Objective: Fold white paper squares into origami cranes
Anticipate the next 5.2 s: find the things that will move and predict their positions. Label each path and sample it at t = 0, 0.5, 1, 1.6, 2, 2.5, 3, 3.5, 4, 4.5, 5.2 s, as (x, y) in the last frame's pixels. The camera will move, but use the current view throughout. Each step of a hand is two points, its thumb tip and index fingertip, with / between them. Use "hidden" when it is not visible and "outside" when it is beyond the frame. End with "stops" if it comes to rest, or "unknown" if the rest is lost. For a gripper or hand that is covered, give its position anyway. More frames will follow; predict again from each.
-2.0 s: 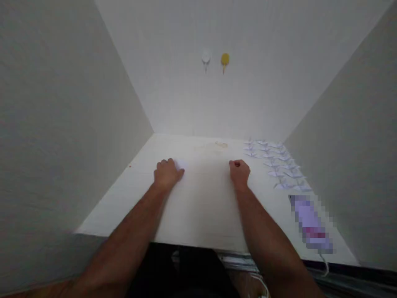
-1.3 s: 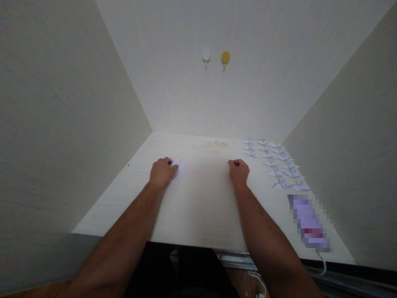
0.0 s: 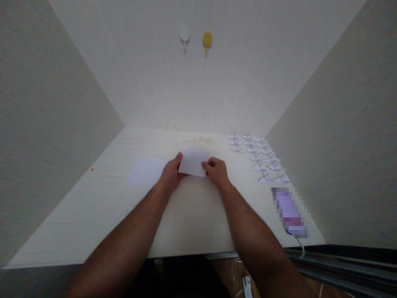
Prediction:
white paper square: (194, 162) (195, 163) (195, 163) (194, 160) (194, 160) (194, 158) (198, 158) (202, 160) stops
left hand: (185, 154)/(192, 159) (187, 161)/(185, 165) (185, 159)/(184, 160) (184, 158)/(182, 159) (184, 158)/(182, 159) (185, 159)/(182, 157) (188, 165)/(187, 161) (190, 164)/(191, 163) stops
right hand: (202, 163)/(207, 169) (203, 163)/(209, 168) (204, 163)/(209, 167) (216, 152)/(208, 161) (212, 158)/(209, 156) (201, 170)/(202, 161) (206, 161)/(206, 162) (210, 157)/(213, 162) stops

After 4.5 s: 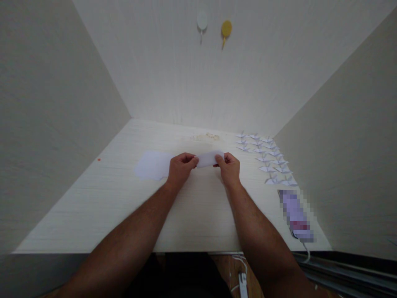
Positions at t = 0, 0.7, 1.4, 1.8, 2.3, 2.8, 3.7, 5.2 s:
right hand: (216, 155)/(218, 160) (216, 155)/(217, 160) (216, 155)/(218, 161) (205, 161)/(208, 157) (200, 165)/(202, 167) (200, 165)/(201, 169) (219, 154)/(219, 158) (207, 157)/(206, 166)

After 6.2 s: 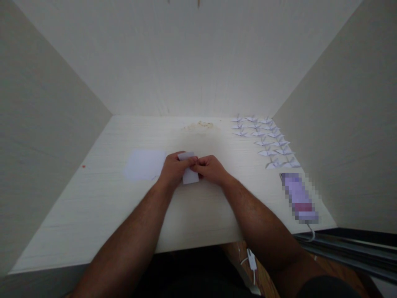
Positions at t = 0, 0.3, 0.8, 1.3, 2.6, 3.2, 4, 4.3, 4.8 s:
white paper square: (189, 167) (188, 164) (195, 164) (195, 161) (198, 165) (197, 158) (197, 155) (202, 155) (202, 156)
left hand: (197, 158)/(192, 159) (190, 151)/(186, 154) (192, 155)/(189, 157) (187, 151)/(185, 156) (195, 157)/(192, 159) (186, 151)/(185, 155) (193, 154)/(192, 155) (198, 159)/(197, 156) (200, 159)/(197, 159)
right hand: (190, 167)/(197, 174) (193, 159)/(198, 168) (197, 155)/(201, 161) (202, 150)/(205, 158) (198, 154)/(204, 158) (210, 144)/(213, 152) (198, 157)/(205, 151) (199, 155)/(209, 149) (197, 158)/(204, 147)

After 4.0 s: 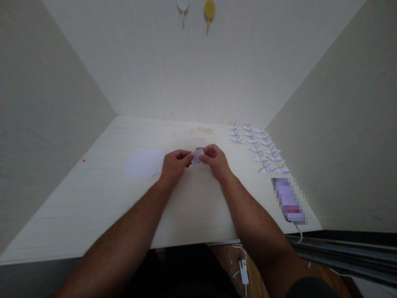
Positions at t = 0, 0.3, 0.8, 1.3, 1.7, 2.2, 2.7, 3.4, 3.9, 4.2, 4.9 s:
white paper square: (198, 156) (202, 155) (202, 157) (202, 157) (202, 158) (201, 160) (201, 161) (200, 161) (200, 162) (197, 164) (199, 160)
right hand: (199, 156)/(206, 152) (199, 156)/(208, 151) (197, 158)/(205, 148) (196, 157)/(197, 147) (198, 155)/(199, 150) (198, 156)/(202, 155) (197, 156)/(201, 155) (198, 157)/(200, 158) (198, 157)/(200, 158) (198, 157)/(201, 161) (199, 154)/(201, 156)

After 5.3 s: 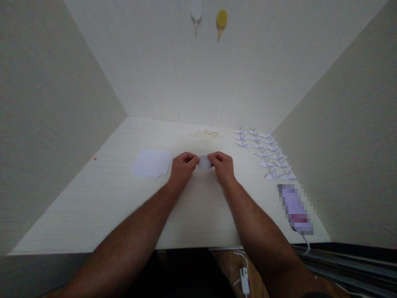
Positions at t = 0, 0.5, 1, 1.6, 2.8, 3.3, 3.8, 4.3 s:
white paper square: (205, 162) (204, 162) (202, 160) (199, 158) (198, 169) (198, 164) stops
right hand: (208, 155)/(208, 160) (206, 156)/(207, 162) (206, 156)/(208, 162) (205, 158)/(206, 164) (199, 163)/(203, 170) (204, 160)/(207, 167) (204, 159)/(207, 169) (201, 163)/(200, 158)

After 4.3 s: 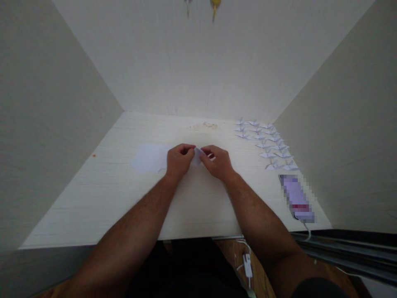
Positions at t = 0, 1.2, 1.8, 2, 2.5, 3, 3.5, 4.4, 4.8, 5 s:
white paper square: (197, 156) (203, 162) (199, 163) stops
left hand: (194, 150)/(196, 147) (199, 157)/(199, 159) (197, 155)/(195, 158) (197, 155)/(194, 156) (196, 155)/(195, 156) (199, 154)/(197, 157) (201, 156)/(199, 158) (197, 155)/(196, 157) (199, 155)/(197, 157) (200, 156)/(198, 158)
right hand: (200, 156)/(200, 151) (206, 154)/(210, 161) (205, 156)/(201, 155) (206, 159)/(201, 157) (207, 159)/(203, 159) (204, 158)/(204, 159) (204, 156)/(204, 153) (208, 153)/(212, 156) (206, 152)/(207, 155) (204, 156)/(206, 160)

